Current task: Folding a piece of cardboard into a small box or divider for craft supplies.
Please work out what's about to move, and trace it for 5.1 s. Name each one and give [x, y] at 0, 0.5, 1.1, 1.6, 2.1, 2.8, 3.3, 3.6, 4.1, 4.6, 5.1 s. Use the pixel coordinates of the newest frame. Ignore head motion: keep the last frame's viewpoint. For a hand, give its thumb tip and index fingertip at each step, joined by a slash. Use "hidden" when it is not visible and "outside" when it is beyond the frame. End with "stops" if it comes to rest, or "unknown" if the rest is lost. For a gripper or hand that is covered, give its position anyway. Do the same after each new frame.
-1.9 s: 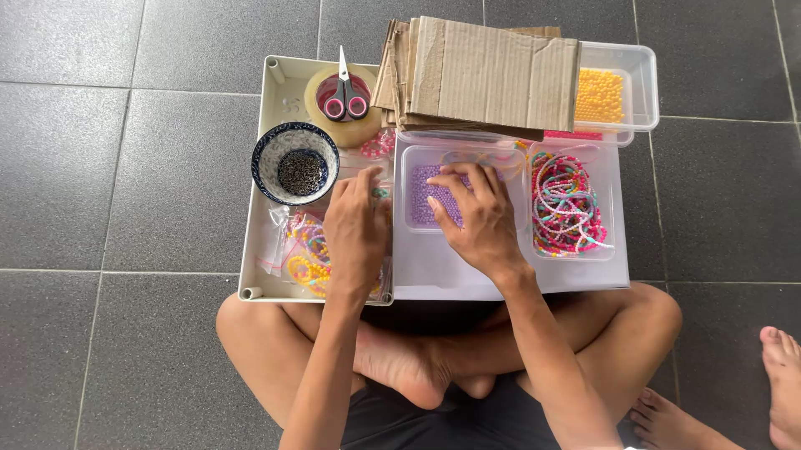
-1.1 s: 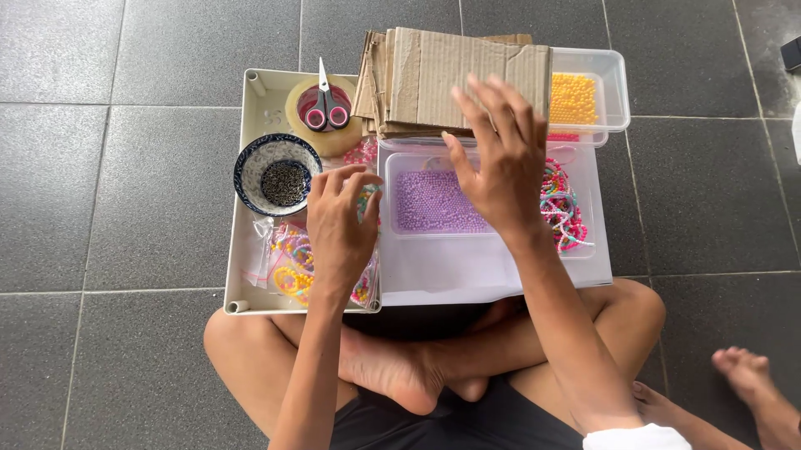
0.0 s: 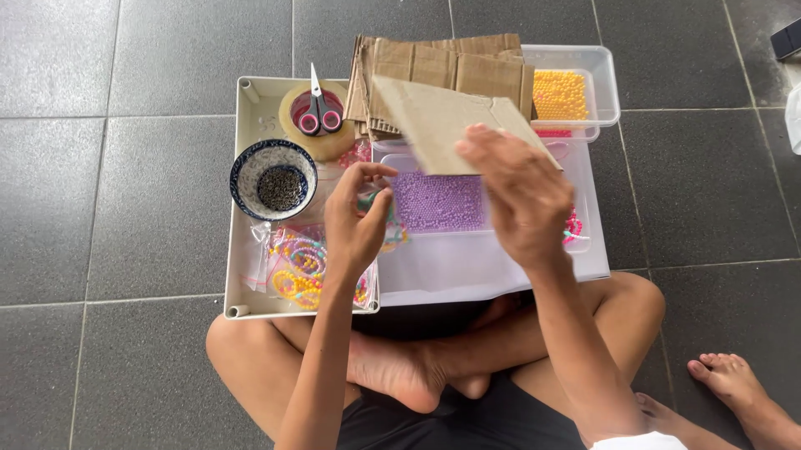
pale cardboard piece with red printed back: [463, 127] [453, 144] [419, 216] [428, 228] [444, 207] [432, 202] [452, 199] [452, 200] [455, 199] [458, 198] [461, 204]
brown cardboard piece: hidden [466, 89] [470, 173] [459, 179] [474, 71] [447, 78] stops
small clear bag of teal bead bracelets: [382, 219] [379, 232] hidden hidden hidden hidden [417, 200] [421, 207] [423, 201] [433, 199] [436, 199]
left hand: [389, 191]/[394, 174] [382, 198]/[395, 189] [382, 188]/[384, 201] [379, 205]/[381, 215] [395, 186]/[380, 206] [397, 185]/[372, 178] [425, 193]/[416, 143] [431, 184]/[439, 155] [425, 207]/[413, 171] [412, 199]/[410, 175] [427, 201]/[425, 180]
right hand: [478, 167]/[451, 149] [510, 166]/[510, 162] [424, 251]/[417, 222] [487, 210]/[465, 191] [534, 110]/[522, 84] [427, 207]/[424, 172] [437, 207]/[431, 186] [434, 216]/[430, 178] [429, 224]/[431, 176] [428, 226]/[422, 188] [439, 212]/[445, 171]

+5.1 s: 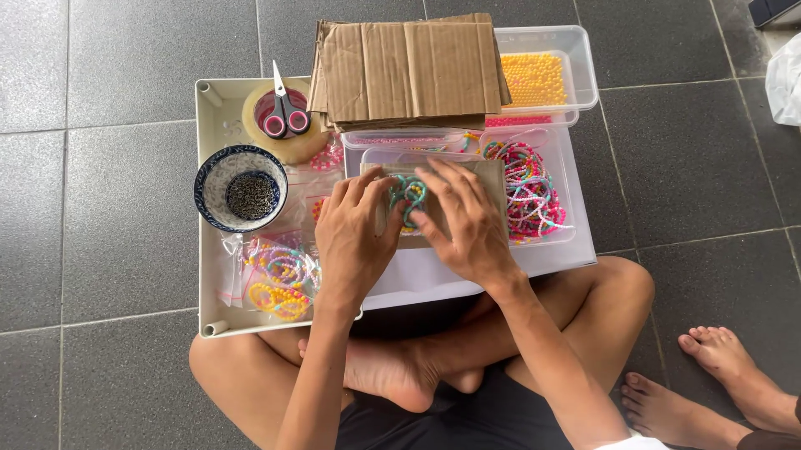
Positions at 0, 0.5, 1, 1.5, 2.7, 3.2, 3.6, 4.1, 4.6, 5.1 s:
left hand: [400, 202]/[395, 181] [400, 192]/[389, 171] [392, 169]/[385, 149] [400, 172]/[396, 151] [389, 166]/[384, 154] [368, 194]/[338, 165] [370, 195]/[347, 172] [373, 191]/[351, 167] [370, 192]/[355, 165] [376, 215]/[357, 162]
right hand: [413, 214]/[416, 170] [406, 199]/[410, 171] [414, 170]/[427, 150] [416, 168]/[429, 149] [407, 193]/[409, 163] [403, 207]/[386, 183] [387, 226]/[382, 187] stops

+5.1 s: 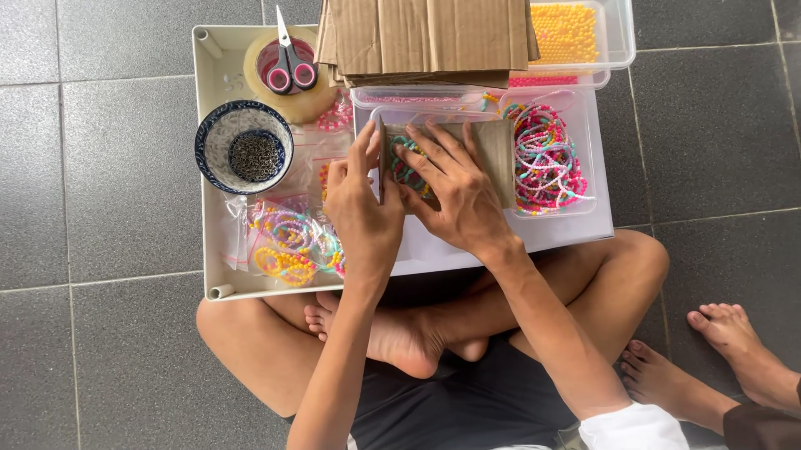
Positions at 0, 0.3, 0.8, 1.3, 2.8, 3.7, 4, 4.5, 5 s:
small clear bag of teal bead bracelets: [409, 165] [411, 166] [413, 166] [415, 165] [423, 167] [429, 164] stops
left hand: [388, 178]/[370, 118] [399, 178]/[392, 130] [392, 152]/[393, 140] [404, 152]/[385, 127] [395, 161]/[378, 119] [420, 174]/[409, 126] [419, 175]/[409, 127] [421, 170]/[402, 130] [427, 170]/[402, 128]
right hand: [396, 186]/[393, 147] [399, 185]/[398, 151] [395, 189]/[408, 154] [400, 189]/[412, 153] [410, 185]/[421, 143] [420, 183]/[418, 153] [421, 181]/[420, 152] stops

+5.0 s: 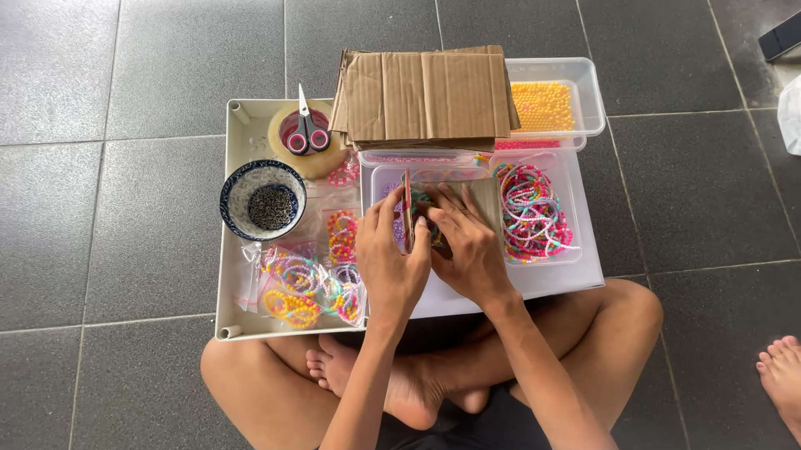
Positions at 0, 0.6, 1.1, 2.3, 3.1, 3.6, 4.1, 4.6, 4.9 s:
small clear bag of teal bead bracelets: [424, 212] [425, 215] [438, 202] [437, 212] [437, 212] [437, 212] [437, 212] hidden hidden
left hand: [422, 221]/[401, 185] [424, 231]/[399, 187] [437, 239]/[415, 187] [428, 208]/[425, 183] [422, 204]/[418, 178] [425, 205]/[419, 180] [424, 208]/[419, 184] [424, 209]/[417, 189] [419, 208]/[406, 185]
right hand: [415, 231]/[419, 210] [422, 229]/[423, 205] [430, 234]/[434, 218] [478, 230]/[500, 220] [459, 223]/[497, 189] [449, 228]/[496, 191] [446, 227]/[460, 201] [432, 239]/[443, 205] [424, 243]/[430, 202]

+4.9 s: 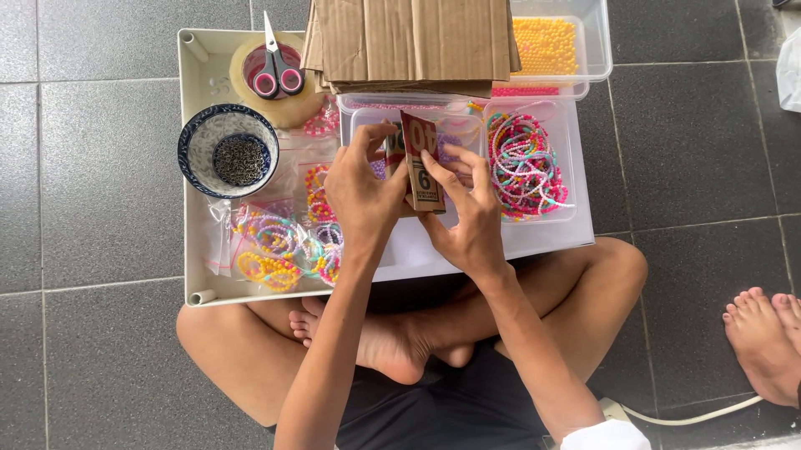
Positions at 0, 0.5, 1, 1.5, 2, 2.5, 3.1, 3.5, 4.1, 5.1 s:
pale cardboard piece with red printed back: [417, 166] [417, 166] [415, 169] [423, 165] [425, 154] [409, 157] [439, 158] [442, 170] [446, 175] [450, 163]
left hand: [407, 160]/[393, 134] [380, 149]/[387, 132] [401, 156]/[388, 124] [410, 157]/[385, 122] [409, 146]/[391, 125] [395, 157]/[366, 127] [416, 173]/[420, 137] [414, 180]/[424, 153] [419, 191]/[431, 165] [432, 178]/[426, 168]
right hand: [413, 200]/[420, 153] [401, 211]/[418, 152] [383, 218]/[411, 158] [402, 204]/[417, 165] [410, 192]/[426, 154] [407, 221]/[417, 161] [410, 176]/[430, 138] [401, 177]/[426, 151] [413, 164]/[436, 156] [415, 179]/[438, 147]

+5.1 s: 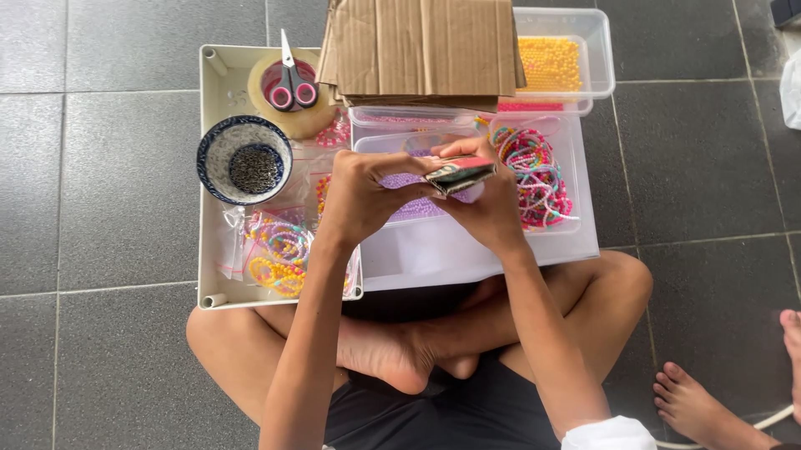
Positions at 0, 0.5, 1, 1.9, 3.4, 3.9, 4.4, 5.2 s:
pale cardboard piece with red printed back: [458, 174] [455, 183] [453, 164] [422, 176] [422, 172] [427, 169] [427, 162] [406, 165]
small clear bag of teal bead bracelets: hidden hidden hidden hidden hidden hidden [433, 176] [424, 197]
left hand: [441, 188]/[435, 179] [431, 189]/[433, 175] [445, 176]/[443, 144] [416, 177]/[415, 163] [402, 198]/[406, 155] [380, 201]/[409, 146] [386, 165]/[407, 134] [369, 147]/[356, 195]
right hand: [424, 189]/[447, 158] [429, 177]/[436, 164] [437, 181]/[455, 159] [441, 171]/[450, 153] [447, 185]/[451, 178] [456, 186]/[463, 123] [448, 190]/[468, 124] [435, 212]/[416, 178]

